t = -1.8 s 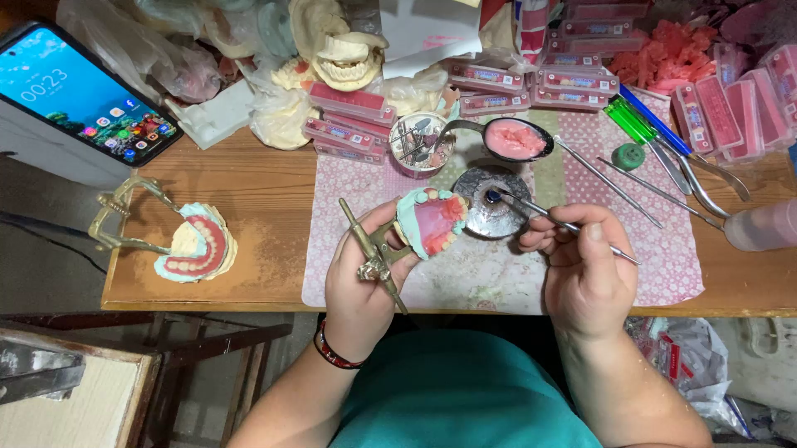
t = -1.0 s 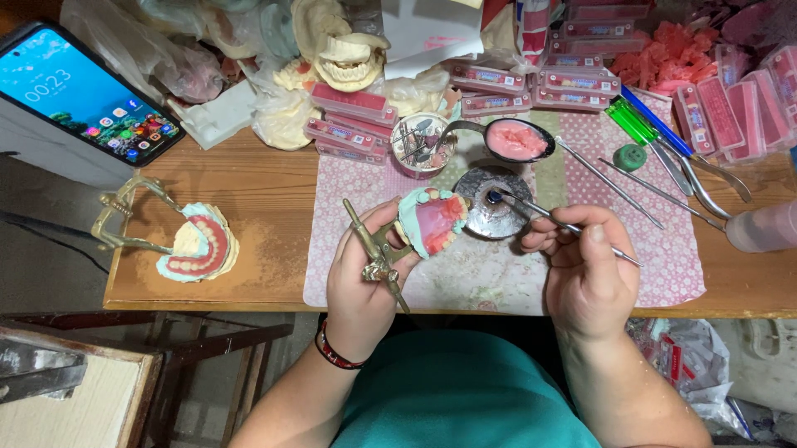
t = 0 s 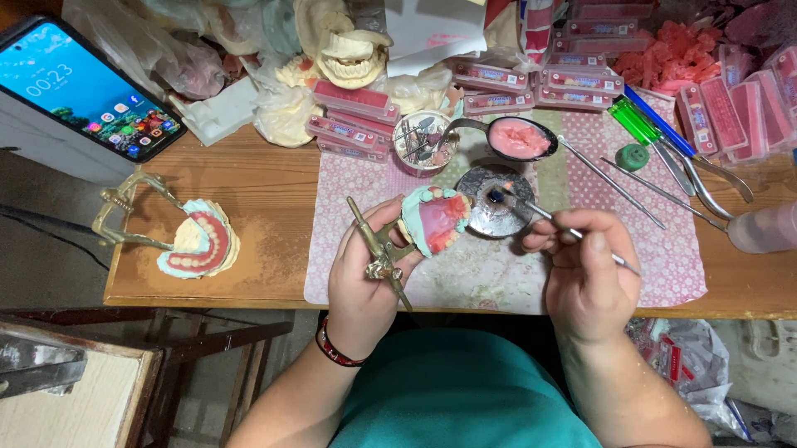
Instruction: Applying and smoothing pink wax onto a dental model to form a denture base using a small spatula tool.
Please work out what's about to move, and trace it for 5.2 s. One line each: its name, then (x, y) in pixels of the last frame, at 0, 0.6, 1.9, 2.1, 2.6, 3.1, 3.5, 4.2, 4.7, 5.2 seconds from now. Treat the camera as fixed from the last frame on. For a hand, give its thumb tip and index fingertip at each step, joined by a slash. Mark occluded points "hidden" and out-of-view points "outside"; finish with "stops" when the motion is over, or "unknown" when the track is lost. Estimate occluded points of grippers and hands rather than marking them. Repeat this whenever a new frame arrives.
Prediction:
thin metal wax spatula: (572, 231) (510, 277) (509, 285) (512, 282) (517, 275) (510, 284) (513, 284) (508, 286) (510, 291) (508, 293)
right hand: (597, 239)/(564, 219) (527, 293)/(493, 274) (525, 303)/(492, 282) (526, 297)/(494, 279) (526, 289)/(500, 270) (520, 297)/(492, 279) (519, 299)/(494, 279) (518, 300)/(492, 279) (521, 307)/(489, 288) (519, 314)/(487, 291)

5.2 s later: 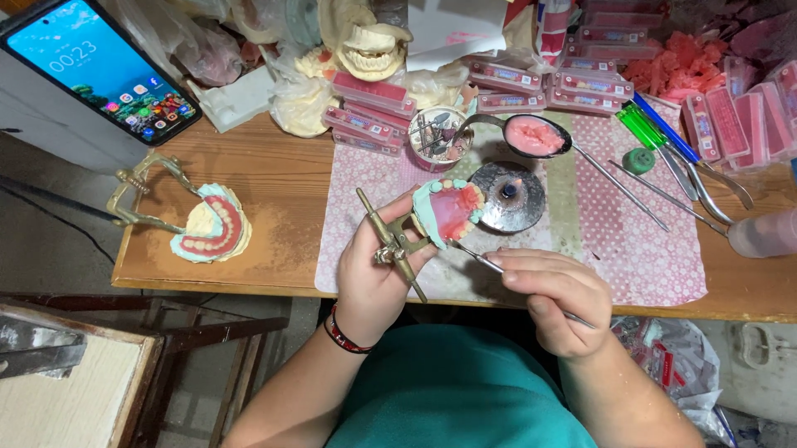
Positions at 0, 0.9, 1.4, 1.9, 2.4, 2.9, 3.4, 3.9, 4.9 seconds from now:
thin metal wax spatula: (523, 283) (519, 287) (531, 278) (529, 278) (530, 268) (530, 265) (547, 263) (579, 211) (587, 213)
right hand: (534, 302)/(501, 280) (528, 305)/(498, 281) (534, 289)/(509, 267) (544, 290)/(512, 273) (549, 280)/(515, 268) (548, 280)/(517, 264) (570, 274)/(540, 259) (582, 211)/(573, 194) (613, 211)/(581, 198)

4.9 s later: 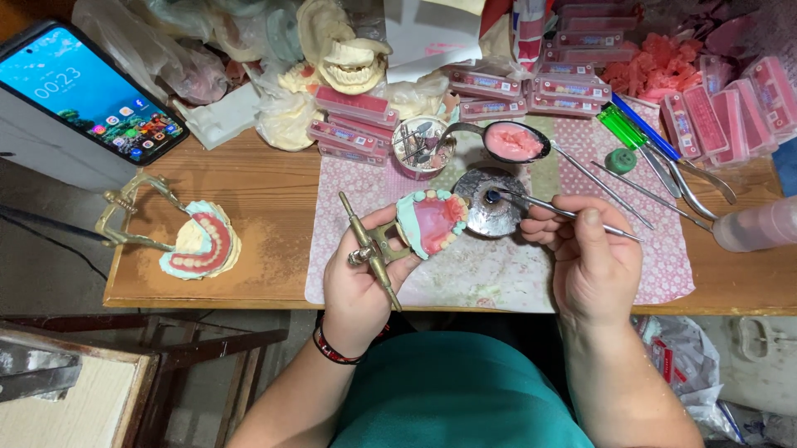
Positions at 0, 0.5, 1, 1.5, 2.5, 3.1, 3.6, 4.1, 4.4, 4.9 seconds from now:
thin metal wax spatula: (567, 214) (565, 216) (565, 215) (566, 217) (518, 271) (513, 279) (524, 262) (511, 264) (526, 265) (516, 269)
left hand: (418, 253)/(392, 213) (420, 254)/(393, 212) (422, 255)/(394, 211) (418, 256)/(393, 212) (423, 258)/(394, 213) (422, 257)/(395, 212) (426, 258)/(400, 212) (429, 265)/(407, 219) stops
right hand: (591, 212)/(561, 200) (593, 214)/(560, 201) (594, 215)/(559, 202) (593, 218)/(560, 203) (539, 278)/(508, 265) (530, 291)/(504, 280) (549, 263)/(523, 258) (535, 267)/(510, 262) (548, 268)/(522, 261) (536, 275)/(511, 267)

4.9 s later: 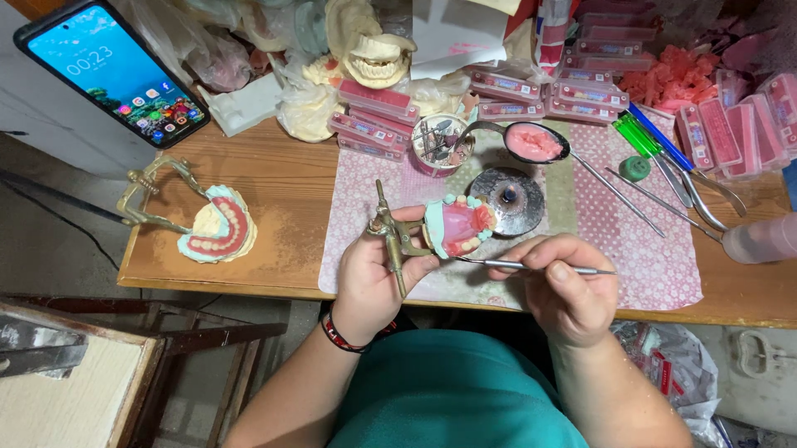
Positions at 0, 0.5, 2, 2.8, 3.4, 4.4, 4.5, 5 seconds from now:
upper dental model with pink wax on brass articulator arm: (442, 229) (444, 234) (442, 232) (444, 233) (443, 232) (436, 231) (437, 232) (425, 235)
thin metal wax spatula: (534, 266) (536, 261) (531, 291) (538, 289) (528, 294) (551, 272) (552, 265) (602, 219)
left hand: (440, 260)/(424, 214) (434, 263)/(418, 210) (443, 265)/(422, 221) (441, 262)/(420, 223) (443, 260)/(421, 221) (436, 262)/(414, 219) (435, 264)/(415, 219) (409, 265)/(383, 191)
right hand: (555, 272)/(530, 264) (560, 260)/(539, 253) (547, 309)/(517, 287) (544, 299)/(517, 280) (539, 311)/(509, 288) (578, 276)/(553, 272) (576, 265)/(555, 262) (633, 210)/(593, 207)

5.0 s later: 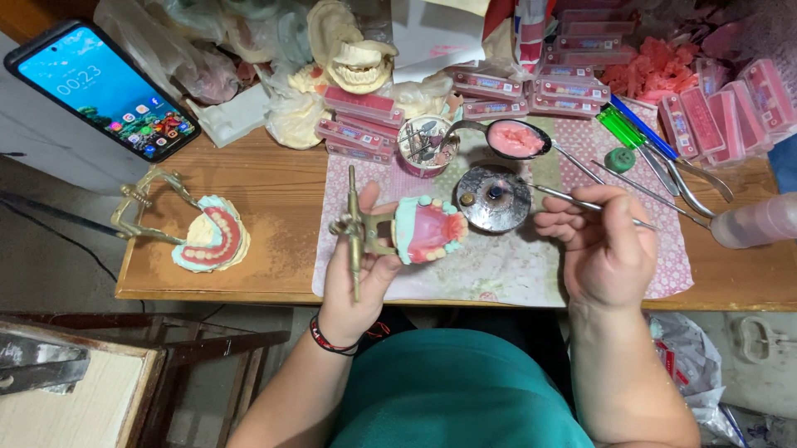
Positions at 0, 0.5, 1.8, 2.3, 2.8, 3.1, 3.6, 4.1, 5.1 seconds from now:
thin metal wax spatula: (588, 207) (567, 209) stops
left hand: (398, 260)/(371, 189) (367, 227)/(391, 206) (436, 262)/(413, 185) (440, 257)/(419, 206) (448, 257)/(414, 201) (446, 255)/(415, 198) (444, 256)/(414, 195) stops
right hand: (617, 196)/(579, 195) (580, 206)/(560, 197) (581, 205)/(563, 198) (584, 206)/(565, 200) (586, 213)/(561, 203) stops

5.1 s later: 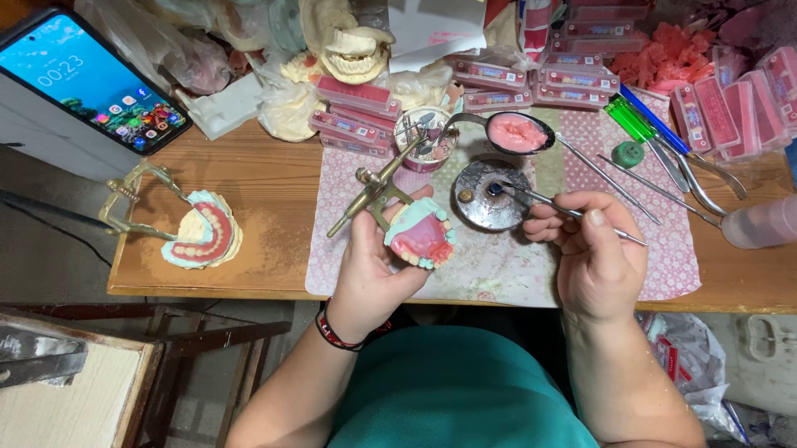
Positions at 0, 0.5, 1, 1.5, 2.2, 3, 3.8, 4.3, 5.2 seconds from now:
upper dental model with pink wax on brass articulator arm: (413, 225) (394, 244) (371, 245) (396, 241) stops
thin metal wax spatula: (570, 213) (569, 214) (568, 213) (538, 271) (496, 292) (477, 293) (491, 293) (487, 289) (478, 298)
left hand: (439, 263)/(407, 201) (417, 285)/(347, 207) (394, 294)/(331, 237) (407, 278)/(408, 206) (407, 270)/(407, 203) (404, 270)/(407, 207) (407, 271)/(407, 207) stops
right hand: (592, 215)/(564, 201) (591, 215)/(559, 200) (590, 214)/(559, 201) (512, 282)/(504, 260) (475, 289)/(473, 288) (457, 290)/(447, 286) (473, 285)/(466, 289) (468, 282)/(460, 284) (466, 295)/(457, 297)

